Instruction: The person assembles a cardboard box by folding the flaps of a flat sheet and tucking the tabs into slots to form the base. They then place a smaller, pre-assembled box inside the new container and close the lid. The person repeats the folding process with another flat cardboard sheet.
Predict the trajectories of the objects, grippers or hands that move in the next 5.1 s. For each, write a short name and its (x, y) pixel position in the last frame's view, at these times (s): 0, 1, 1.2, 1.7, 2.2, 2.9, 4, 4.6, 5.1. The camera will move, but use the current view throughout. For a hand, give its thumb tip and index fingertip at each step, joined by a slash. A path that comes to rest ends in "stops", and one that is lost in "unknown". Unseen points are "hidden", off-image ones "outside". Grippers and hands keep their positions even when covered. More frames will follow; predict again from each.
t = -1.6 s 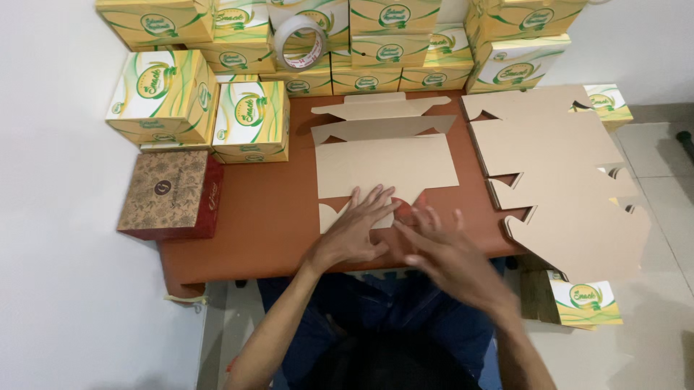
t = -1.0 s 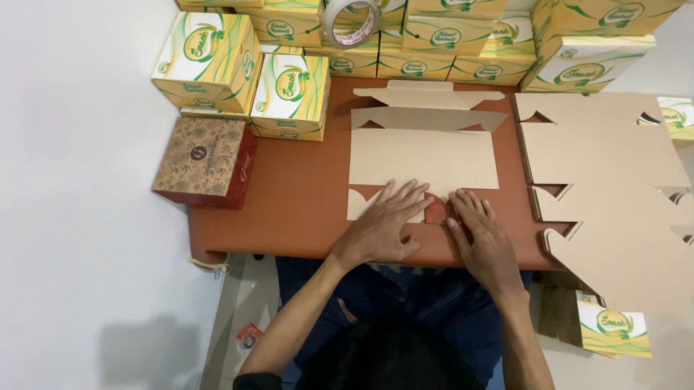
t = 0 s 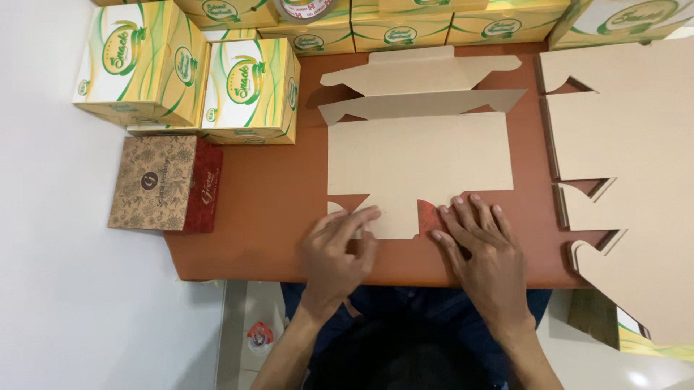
left hand: (365, 227)/(376, 213) (358, 210)/(339, 208) (366, 224)/(327, 176) (373, 221)/(339, 178) (417, 243)/(393, 206) (416, 259)/(413, 215) (405, 257)/(409, 220) (406, 256)/(409, 219) (409, 260)/(415, 223)
right hand: (437, 234)/(443, 209) (438, 227)/(444, 209) (438, 228)/(443, 210) (438, 230)/(444, 211) (439, 230)/(443, 210) (440, 229)/(444, 210) (429, 248)/(420, 217) (430, 234)/(428, 206) (426, 230)/(423, 205)

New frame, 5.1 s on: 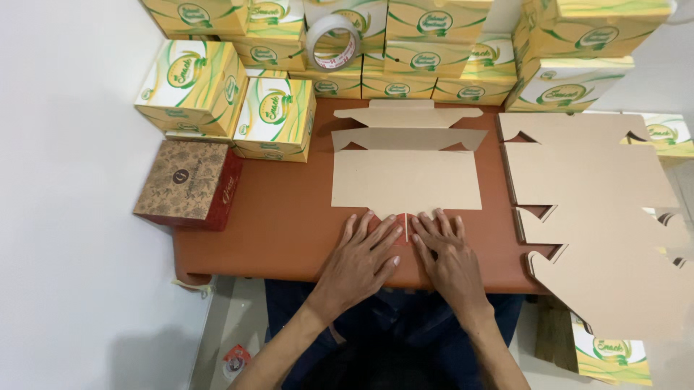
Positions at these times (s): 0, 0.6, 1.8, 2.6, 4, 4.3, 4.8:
left hand: (398, 259)/(404, 228) (399, 262)/(402, 230) (399, 261)/(403, 229) (398, 266)/(399, 216) (379, 238)/(383, 203) (381, 248)/(383, 211) (370, 265)/(384, 228)
right hand: (412, 238)/(410, 218) (412, 235)/(410, 220) (409, 241)/(412, 218) (468, 215)/(450, 207) (422, 242)/(425, 203) (423, 251)/(428, 210) (426, 264)/(426, 217)

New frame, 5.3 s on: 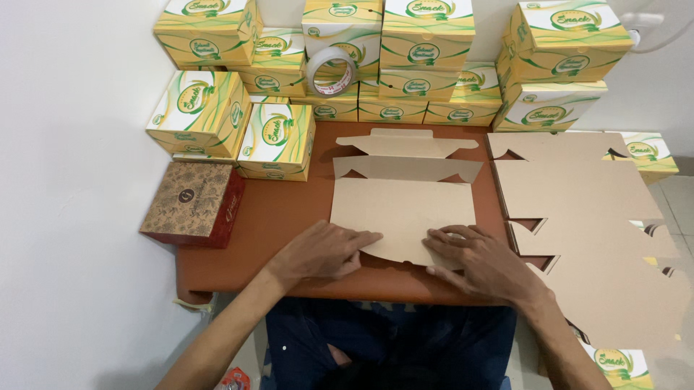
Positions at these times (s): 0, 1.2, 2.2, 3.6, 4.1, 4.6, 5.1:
left hand: (357, 253)/(373, 241) (384, 221)/(388, 200) (413, 265)/(406, 226) (409, 256)/(408, 223) (400, 210)/(393, 211) (396, 260)/(405, 228) (396, 267)/(404, 236)
right hand: (425, 269)/(420, 242) (429, 219)/(413, 212) (410, 264)/(412, 227) (413, 253)/(413, 230) (441, 215)/(440, 211) (446, 220)/(457, 191) (439, 209)/(458, 177)

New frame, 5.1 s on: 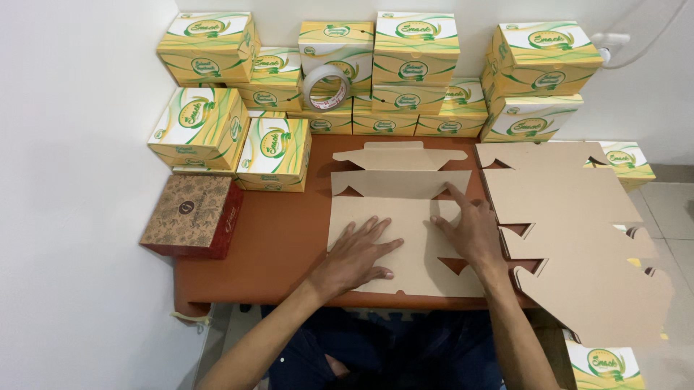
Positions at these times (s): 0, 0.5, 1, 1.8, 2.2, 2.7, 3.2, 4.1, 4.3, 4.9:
left hand: (393, 275)/(400, 244) (391, 276)/(400, 243) (392, 276)/(400, 242) (393, 278)/(399, 243) (386, 272)/(391, 250) (333, 213)/(345, 199) (340, 196)/(342, 199) (390, 223)/(385, 206) (398, 243)/(396, 220) (401, 246)/(397, 205)
right hand: (433, 217)/(449, 186) (462, 214)/(448, 186) (460, 188)/(446, 176) (405, 216)/(433, 184) (385, 224)/(410, 211) (407, 229)/(407, 207) (404, 230)/(406, 208) (404, 239)/(405, 211) (405, 238)/(405, 209) (401, 234)/(405, 208)

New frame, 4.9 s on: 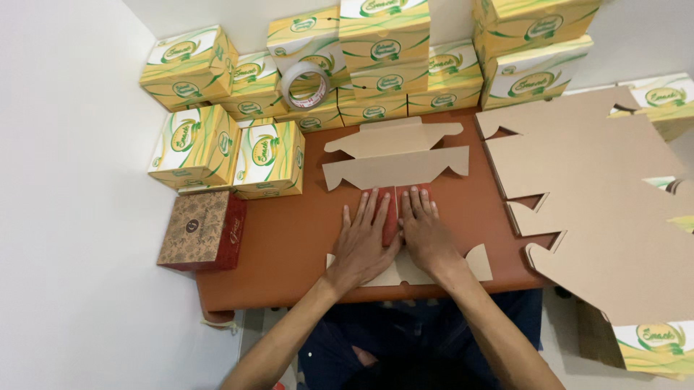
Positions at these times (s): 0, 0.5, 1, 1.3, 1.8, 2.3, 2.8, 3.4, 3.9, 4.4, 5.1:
die-cut cardboard box blank, tan with red printed outside: (396, 200) (392, 211) (382, 228) (389, 213) (452, 185) (438, 190) (434, 188) (442, 184) stops
left hand: (398, 236)/(389, 194) (339, 230)/(332, 190) (321, 229)/(329, 189) (329, 204)/(343, 165) (400, 143)/(425, 125) (355, 257)/(387, 241) (397, 232)/(394, 230) (412, 229)/(404, 227) (424, 229)/(423, 223) (428, 226)/(429, 218) (427, 228)/(430, 220)
right hand: (402, 222)/(405, 194) (442, 209)/(448, 168) (468, 162)/(484, 153) (488, 176)/(483, 161) (529, 225)/(569, 202) (452, 234)/(446, 210) (438, 226)/(433, 225) (437, 225)/(426, 215) (436, 229)/(429, 226) (484, 231)/(456, 203) (467, 218)/(463, 201)

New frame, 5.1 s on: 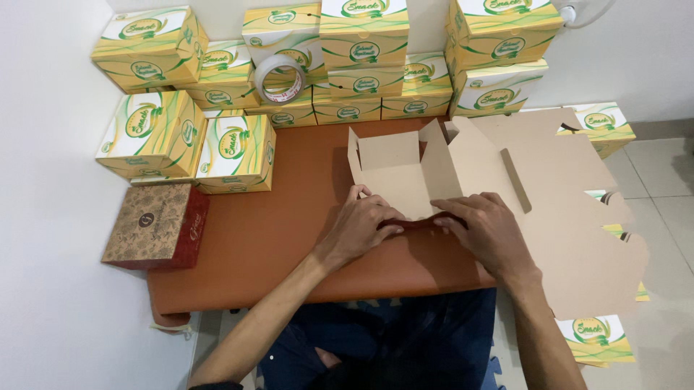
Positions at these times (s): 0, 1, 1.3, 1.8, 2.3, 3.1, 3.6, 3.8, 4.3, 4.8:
left hand: (399, 229)/(401, 221) (400, 227)/(403, 215) (402, 228)/(407, 208) (400, 229)/(404, 208) (400, 227)/(404, 202) (401, 226)/(402, 205) (399, 231)/(404, 200) (402, 229)/(403, 201) (397, 226)/(401, 216) (399, 225)/(400, 222)
right hand: (437, 220)/(434, 203) (420, 224)/(420, 222) (423, 220)/(423, 219) (417, 220)/(417, 219) (420, 220)/(418, 222) (414, 221)/(411, 218) (415, 217)/(413, 214) (416, 220)/(415, 217) (421, 225)/(420, 218) (455, 241)/(450, 203)

